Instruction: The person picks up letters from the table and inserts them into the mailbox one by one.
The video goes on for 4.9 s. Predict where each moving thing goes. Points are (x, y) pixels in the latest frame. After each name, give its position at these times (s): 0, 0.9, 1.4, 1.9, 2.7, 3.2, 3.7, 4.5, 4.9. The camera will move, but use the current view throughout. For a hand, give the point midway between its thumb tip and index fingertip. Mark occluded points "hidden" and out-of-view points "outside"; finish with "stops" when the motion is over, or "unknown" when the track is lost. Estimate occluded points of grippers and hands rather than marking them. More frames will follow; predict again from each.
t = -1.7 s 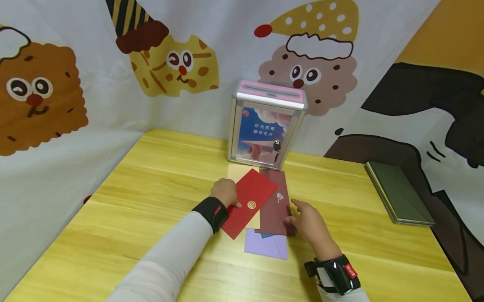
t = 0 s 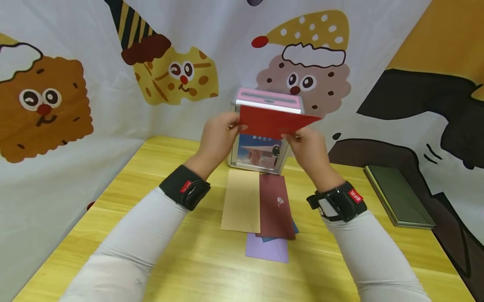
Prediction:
red envelope with gold seal: (274, 122) (274, 84) (274, 81) (274, 86) (273, 86) (271, 89) (271, 90) (270, 96) hidden
left hand: (249, 126) (257, 78) (255, 80) (258, 83) (256, 83) (256, 87) (256, 79) (255, 103) (250, 101)
right hand: (286, 130) (292, 85) (289, 88) (289, 92) (297, 86) (297, 80) (296, 84) (290, 97) (289, 97)

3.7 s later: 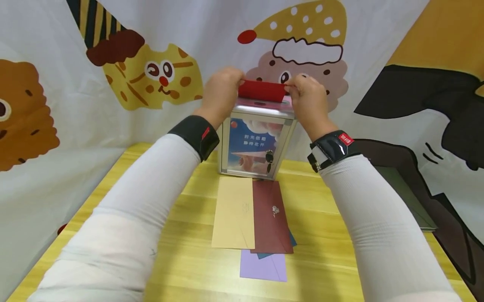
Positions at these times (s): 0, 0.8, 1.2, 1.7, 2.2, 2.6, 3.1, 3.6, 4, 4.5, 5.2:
tan envelope: (234, 211) (234, 211) (234, 211) (234, 211) (234, 211) (233, 213) (228, 211) (226, 214) (228, 214) (249, 183) (271, 117)
left hand: (244, 80) (244, 105) (239, 104) (203, 134) (225, 207) (223, 214) (215, 214) (210, 212) (209, 217) (222, 196) (237, 115)
right hand: (289, 84) (283, 98) (282, 98) (300, 149) (279, 208) (281, 219) (281, 218) (283, 220) (271, 223) (265, 208) (295, 114)

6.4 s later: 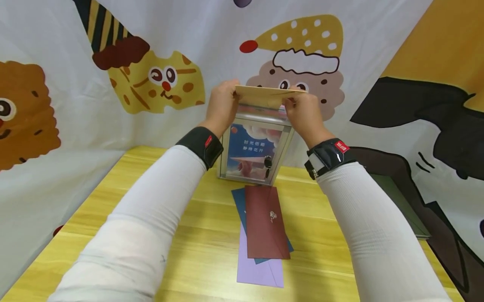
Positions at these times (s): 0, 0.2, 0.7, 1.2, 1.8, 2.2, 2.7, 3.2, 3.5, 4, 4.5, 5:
tan envelope: (265, 96) (267, 98) (265, 95) (265, 95) (261, 99) (264, 100) (264, 101) (263, 101) (263, 103) (260, 106) hidden hidden
left hand: (236, 95) (239, 98) (244, 93) (241, 92) (240, 98) (243, 93) (244, 94) (242, 97) (244, 101) (242, 112) (241, 108) (224, 152)
right hand: (286, 98) (285, 100) (285, 103) (291, 100) (288, 97) (289, 99) (288, 101) (287, 96) (284, 102) (281, 107) (284, 107) (311, 166)

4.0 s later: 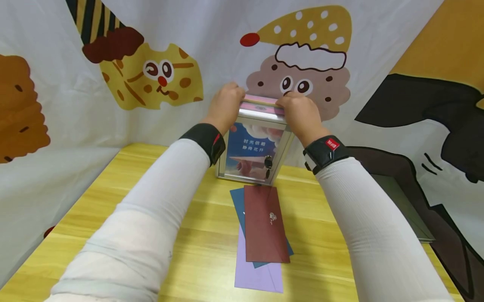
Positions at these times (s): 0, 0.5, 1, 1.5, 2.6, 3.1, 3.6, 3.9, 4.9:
maroon envelope with flower print: (265, 223) (265, 223) (265, 223) (266, 225) (257, 227) (251, 228) (269, 199) (272, 170) (272, 92)
left hand: (242, 110) (241, 106) (223, 152) (258, 218) (245, 218) (239, 214) (249, 199) (246, 174) (250, 87)
right hand: (284, 104) (287, 105) (315, 168) (295, 233) unknown

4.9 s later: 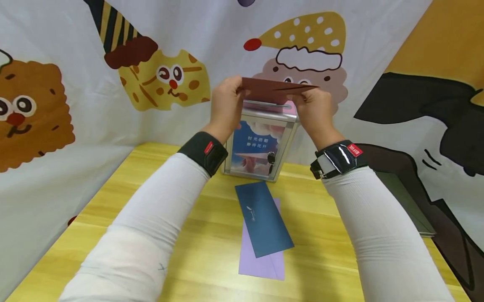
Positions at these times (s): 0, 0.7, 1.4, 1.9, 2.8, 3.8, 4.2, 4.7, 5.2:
maroon envelope with flower print: (272, 91) (269, 84) (267, 91) (267, 92) (263, 95) (264, 99) (262, 101) hidden hidden
left hand: (252, 87) (250, 87) (249, 84) (248, 87) (248, 96) (247, 105) (245, 110) (247, 109) (242, 103)
right hand: (293, 92) (286, 92) (283, 100) (291, 91) (288, 90) (286, 96) (283, 100) (282, 105) (288, 103)

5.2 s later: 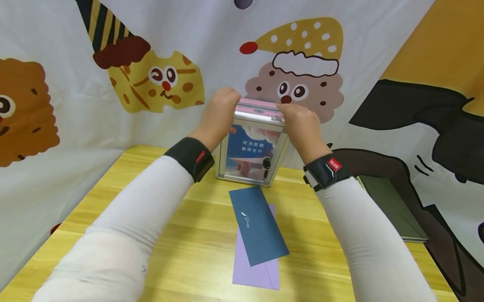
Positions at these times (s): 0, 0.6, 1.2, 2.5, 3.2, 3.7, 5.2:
blue envelope: (258, 225) (258, 225) (256, 226) (234, 220) (249, 203) (269, 153) (269, 95)
lavender envelope: (254, 271) (254, 271) (254, 271) (231, 272) (224, 283) stops
left hand: (238, 108) (229, 189) (243, 220) (227, 208) (235, 197) (238, 160) (250, 88)
right hand: (285, 108) (293, 210) (295, 224) (289, 221) (267, 222) (286, 172) (286, 96)

